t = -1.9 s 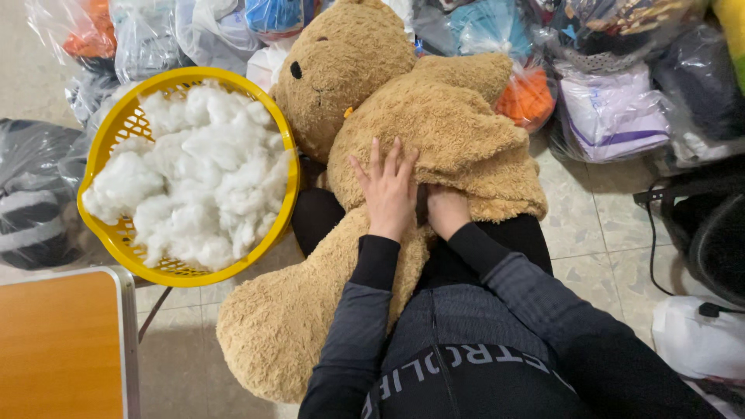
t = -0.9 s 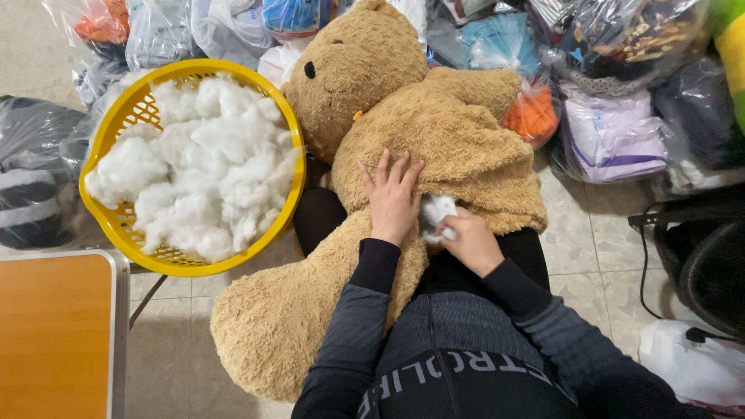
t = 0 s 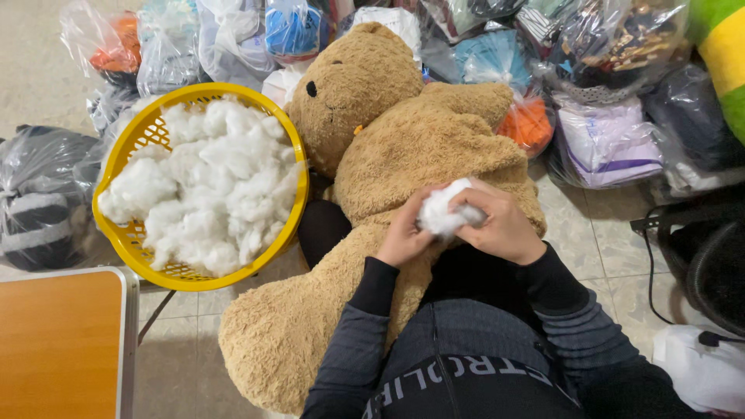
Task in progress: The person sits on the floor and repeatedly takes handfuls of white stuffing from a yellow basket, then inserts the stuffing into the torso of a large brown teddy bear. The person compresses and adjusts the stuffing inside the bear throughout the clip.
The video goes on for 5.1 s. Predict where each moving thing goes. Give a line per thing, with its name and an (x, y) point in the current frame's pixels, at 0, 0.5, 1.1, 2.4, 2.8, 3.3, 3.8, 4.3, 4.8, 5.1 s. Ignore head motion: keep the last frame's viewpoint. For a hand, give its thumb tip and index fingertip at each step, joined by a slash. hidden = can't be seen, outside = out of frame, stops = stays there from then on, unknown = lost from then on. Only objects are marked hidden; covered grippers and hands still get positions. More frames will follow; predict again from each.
small white stuffing clump: (448, 209) (415, 202) (347, 175) hidden hidden hidden hidden hidden hidden hidden
white stuffing clump: hidden hidden hidden hidden hidden (434, 256) (446, 252) (447, 215) (443, 204) (433, 197)
left hand: (434, 226)/(440, 185) (394, 222)/(391, 191) (333, 191)/(310, 174) (428, 207)/(420, 176) (428, 210)/(422, 177) (432, 209)/(425, 174) (429, 205)/(419, 176) (420, 195)/(411, 172) (434, 211)/(427, 179) (402, 203)/(403, 187)
right hand: (456, 225)/(453, 207) (436, 206)/(434, 180) (415, 221)/(413, 188) (431, 270)/(429, 263) (413, 264)/(408, 254) (429, 263)/(434, 253) (454, 258)/(445, 237) (462, 205)/(452, 193) (444, 210)/(440, 160) (436, 225)/(453, 170)

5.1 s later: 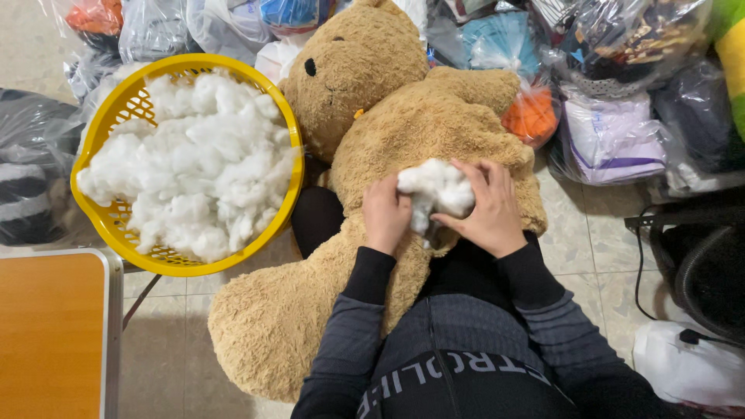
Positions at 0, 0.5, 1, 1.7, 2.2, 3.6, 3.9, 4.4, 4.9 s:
white stuffing clump: (435, 190) (427, 187) (424, 176) (453, 174) (453, 197) (438, 195) (382, 180) (157, 159) hidden
left hand: (403, 195)/(404, 177) (393, 191)/(395, 178) (394, 193)/(396, 175) (421, 204)/(427, 182) (454, 222)/(441, 189) (451, 222)/(431, 173) (389, 187)/(370, 159) (218, 155)/(185, 166) (422, 183)/(396, 145)
right hand: (438, 219)/(458, 162) (437, 209)/(455, 158) (413, 230)/(421, 201) (503, 202)/(488, 186) (476, 200)/(458, 183) (456, 183)/(454, 177) (452, 204)/(441, 182) (427, 221)/(417, 212) (447, 232)/(446, 227)

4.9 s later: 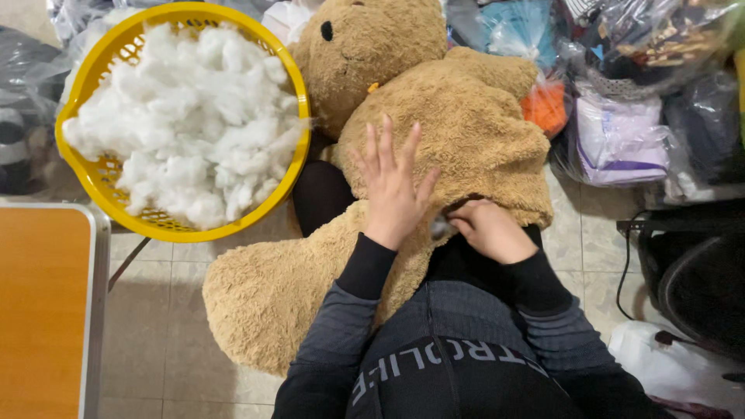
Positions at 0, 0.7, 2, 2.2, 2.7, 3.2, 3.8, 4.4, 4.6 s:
large brown teddy bear: (413, 145) (418, 149) (425, 150) (424, 149) (431, 144) stops
large white stuffing clump: hidden hidden (485, 192) (487, 174) (487, 173) (472, 152) (464, 174) (466, 204) (460, 196)
left hand: (437, 169)/(416, 125) (440, 184)/(433, 146) (455, 196)/(452, 158) (467, 215)/(465, 163) (448, 198)/(461, 172) (436, 183)/(456, 138) (447, 188)/(430, 146) (465, 214)/(451, 148) (448, 192)/(444, 162)
right hand: (453, 221)/(452, 216) (427, 227)/(429, 218) (490, 186)/(494, 170) (490, 169)/(493, 153) (489, 187)/(495, 161) (483, 190)/(480, 144) (463, 194)/(496, 142) (483, 202)/(471, 185) (479, 196)/(482, 168)

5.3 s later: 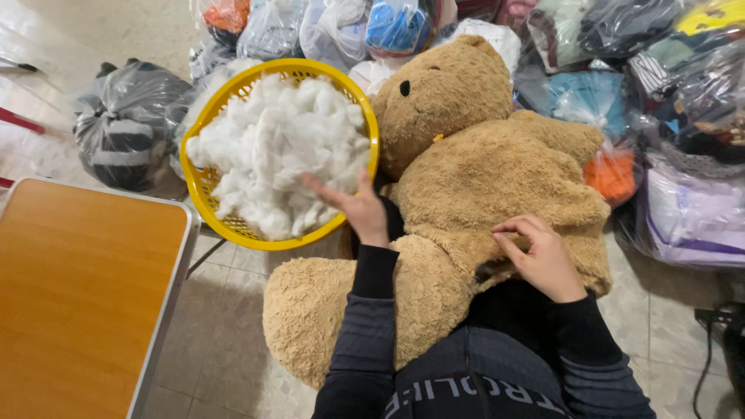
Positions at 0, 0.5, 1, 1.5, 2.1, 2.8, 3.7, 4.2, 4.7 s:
large brown teddy bear: (477, 192) (466, 186) (470, 188) (469, 190) (468, 187) (479, 188) (480, 190) (473, 192) (460, 196)
lumpy white stuffing clump: hidden hidden hidden hidden (517, 262) (534, 232) (461, 184) (486, 212) (499, 200)
left hand: (360, 168)/(302, 173) (482, 205)/(464, 163) (490, 220)/(487, 180) (497, 225)/(500, 191) (505, 230)/(512, 206) (517, 238)/(531, 214) (462, 199)/(457, 173) (470, 205)/(469, 182) (503, 228)/(521, 179)
right hand: (500, 240)/(499, 231) (505, 262)/(504, 252) (477, 276)/(483, 269) (496, 220)/(500, 204) (527, 280)/(527, 272) (543, 247)/(551, 210) (536, 215)/(531, 206) (516, 218)/(503, 222) (495, 183)/(483, 185)

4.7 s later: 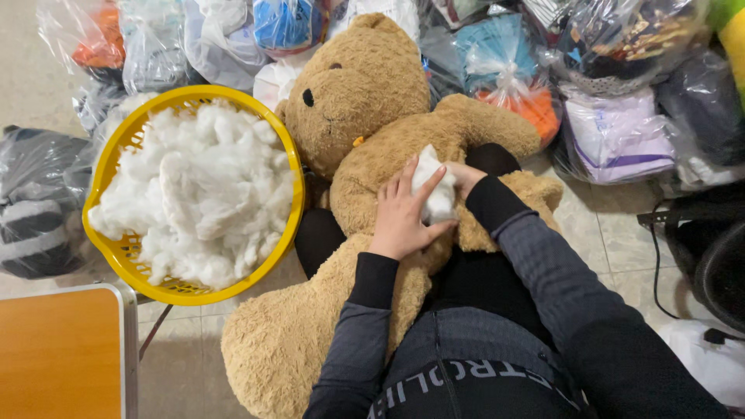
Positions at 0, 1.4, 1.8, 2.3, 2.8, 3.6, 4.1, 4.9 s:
large white stuffing clump: (196, 196) (196, 196) (196, 196) (196, 196) (196, 196) (196, 196) (226, 197) hidden
lumpy white stuffing clump: (433, 189) (435, 197) (432, 197) (419, 205) (367, 203) (234, 226) hidden hidden
pile of white stuffing: (199, 193) (199, 193) (199, 193) (199, 193) (199, 193) (175, 208) (191, 192) (185, 196)
left hand: (440, 221)/(441, 172) (449, 245)/(440, 187) (420, 216)/(428, 200) (410, 209)/(405, 198) (371, 209)/(357, 199) (251, 241)/(225, 229) (276, 236)/(244, 228) (225, 174)/(186, 161)
right hand: (429, 168)/(418, 172) (456, 189)/(447, 174) (438, 202)/(436, 175) (445, 206)/(433, 194) (389, 186)/(375, 174) (252, 225)/(225, 192) (284, 223)/(258, 207) (265, 218)/(240, 182)

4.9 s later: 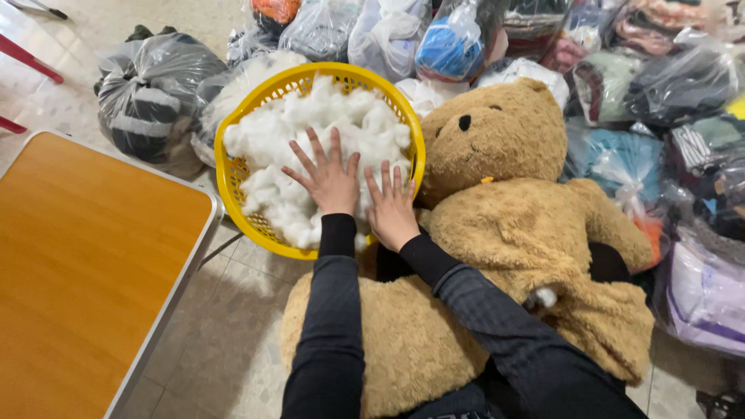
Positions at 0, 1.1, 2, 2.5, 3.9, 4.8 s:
large brown teddy bear: (501, 242) (501, 242) (501, 242) (501, 242) (486, 251) (503, 253)
pile of white stuffing: (319, 157) (338, 188) (326, 173) (338, 192) (330, 180) (330, 180)
left hand: (357, 155)/(334, 129) (346, 193)/(332, 191) (314, 149)/(288, 123) (323, 182)/(309, 184) (426, 247)/(424, 215) (517, 263)/(512, 257)
right hand: (367, 209)/(367, 169) (354, 211)/(363, 190) (344, 173)/(349, 130) (360, 194)/(362, 166) (434, 285)/(428, 240) (565, 258)/(564, 256)

